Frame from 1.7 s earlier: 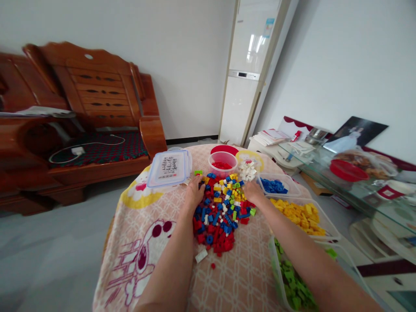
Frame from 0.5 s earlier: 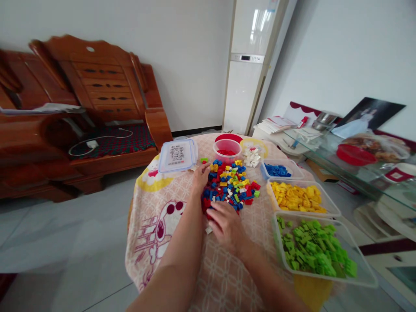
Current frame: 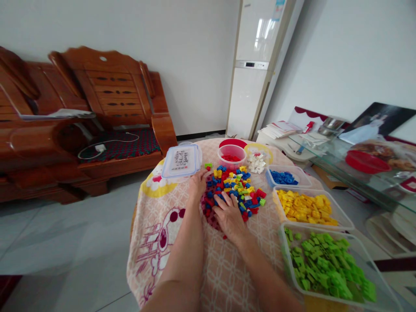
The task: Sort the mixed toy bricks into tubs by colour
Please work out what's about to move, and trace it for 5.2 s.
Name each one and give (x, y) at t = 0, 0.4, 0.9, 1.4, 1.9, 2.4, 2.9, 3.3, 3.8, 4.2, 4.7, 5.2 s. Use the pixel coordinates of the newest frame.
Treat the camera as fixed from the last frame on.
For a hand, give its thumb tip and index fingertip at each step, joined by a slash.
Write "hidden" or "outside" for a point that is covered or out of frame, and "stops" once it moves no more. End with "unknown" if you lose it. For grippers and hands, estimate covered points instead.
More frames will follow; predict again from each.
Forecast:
left hand: (204, 176)/(209, 171) (205, 177)/(208, 173) (210, 175)/(211, 168) (211, 169)/(212, 164) (214, 174)/(219, 168) (205, 171)/(211, 167) (207, 176)/(210, 175) (208, 174)/(214, 167) (214, 181)/(218, 178) (217, 170)/(218, 166) (247, 159)/(251, 150) (223, 170)/(227, 169)
right hand: (216, 212)/(211, 211) (229, 186)/(227, 181) (252, 183)/(246, 177) (258, 183)/(253, 180) (254, 182)/(248, 179) (254, 179)/(250, 177) (253, 180)/(250, 179) (253, 181)/(249, 179) (252, 181)/(249, 179) stops

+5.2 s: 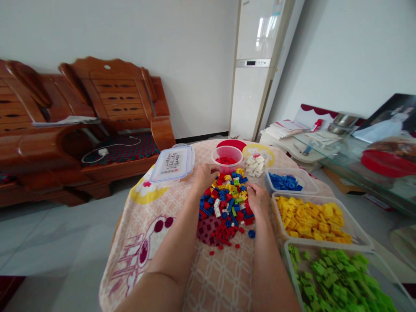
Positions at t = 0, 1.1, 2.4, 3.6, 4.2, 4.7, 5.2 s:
small blue brick: hidden hidden hidden hidden hidden (234, 158) (268, 167)
left hand: (217, 173)/(222, 172) (219, 180)/(220, 178) (218, 178)/(223, 176) (231, 158)/(235, 158) (234, 166)/(236, 161) unknown

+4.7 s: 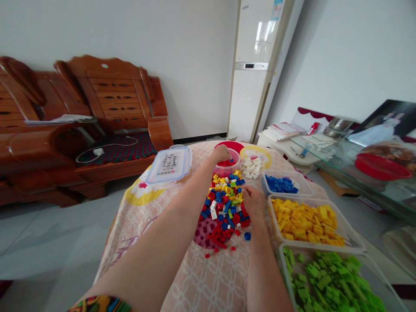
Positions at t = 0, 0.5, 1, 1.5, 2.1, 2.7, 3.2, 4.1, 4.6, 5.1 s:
small blue brick: (231, 160) (264, 170) hidden hidden hidden hidden hidden hidden hidden hidden
small red brick: hidden hidden hidden (211, 181) (215, 160) hidden hidden hidden hidden hidden

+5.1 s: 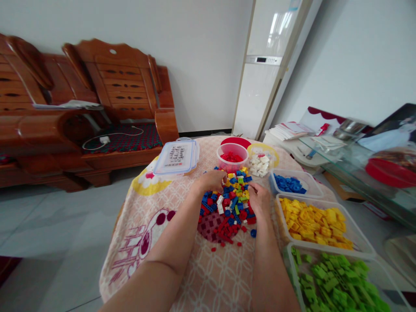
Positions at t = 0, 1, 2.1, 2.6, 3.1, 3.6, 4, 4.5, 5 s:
left hand: (218, 192)/(225, 183) (224, 160)/(223, 158) (231, 193)/(234, 191) (226, 156)/(223, 156) (224, 154)/(224, 152) (235, 172)/(238, 170) (230, 181)/(232, 183) (231, 186)/(233, 180) (230, 187)/(232, 180)
right hand: (249, 187)/(245, 184) (249, 187)/(245, 184) (249, 187)/(245, 184) (250, 187)/(245, 185) (250, 187)/(246, 186) (242, 184)/(237, 179) (245, 187)/(239, 180) (240, 189)/(236, 176) (238, 189)/(238, 174)

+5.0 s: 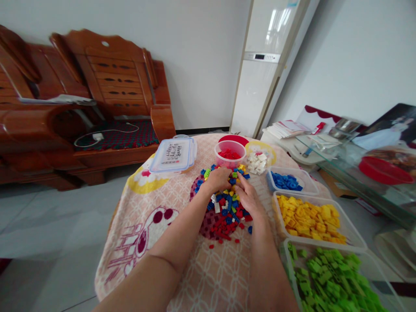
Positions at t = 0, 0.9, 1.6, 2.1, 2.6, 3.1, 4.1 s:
pile of mixed toy bricks: (226, 204) (226, 204) (226, 204) (226, 204) (226, 204) (222, 196) (221, 192)
long red brick: hidden hidden (233, 175) (219, 149) hidden hidden hidden
left hand: (228, 185)/(230, 178) (230, 181)/(232, 173) (227, 173)/(229, 174) (221, 152)/(220, 152) (244, 198)/(248, 193) (256, 238)/(260, 221) (233, 245)/(243, 243)
right hand: (236, 187)/(236, 172) (234, 186)/(234, 170) (249, 183)/(246, 174) (249, 184)/(247, 176) (269, 177)/(263, 176) (283, 177)/(270, 172) (272, 177)/(263, 174)

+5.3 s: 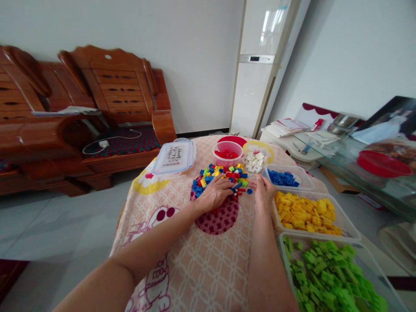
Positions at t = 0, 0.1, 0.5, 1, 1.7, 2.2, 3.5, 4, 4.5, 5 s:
small red brick: hidden hidden hidden hidden hidden (236, 169) (230, 172) (220, 154) hidden hidden
left hand: (228, 192)/(233, 195) (228, 182)/(232, 184) (233, 176)/(232, 175) (227, 162)/(229, 157) (224, 164)/(229, 161) (236, 171)/(237, 170) (235, 175)/(237, 173) (221, 160)/(221, 151) (222, 163)/(224, 156) (227, 167)/(232, 164)
right hand: (257, 175)/(252, 175) (256, 175)/(251, 175) (254, 175)/(249, 175) (254, 176)/(249, 176) (238, 183)/(236, 176) (237, 180)/(235, 169) (244, 180)/(239, 176) (236, 186)/(229, 182) (238, 188)/(233, 188) (237, 187)/(233, 188)

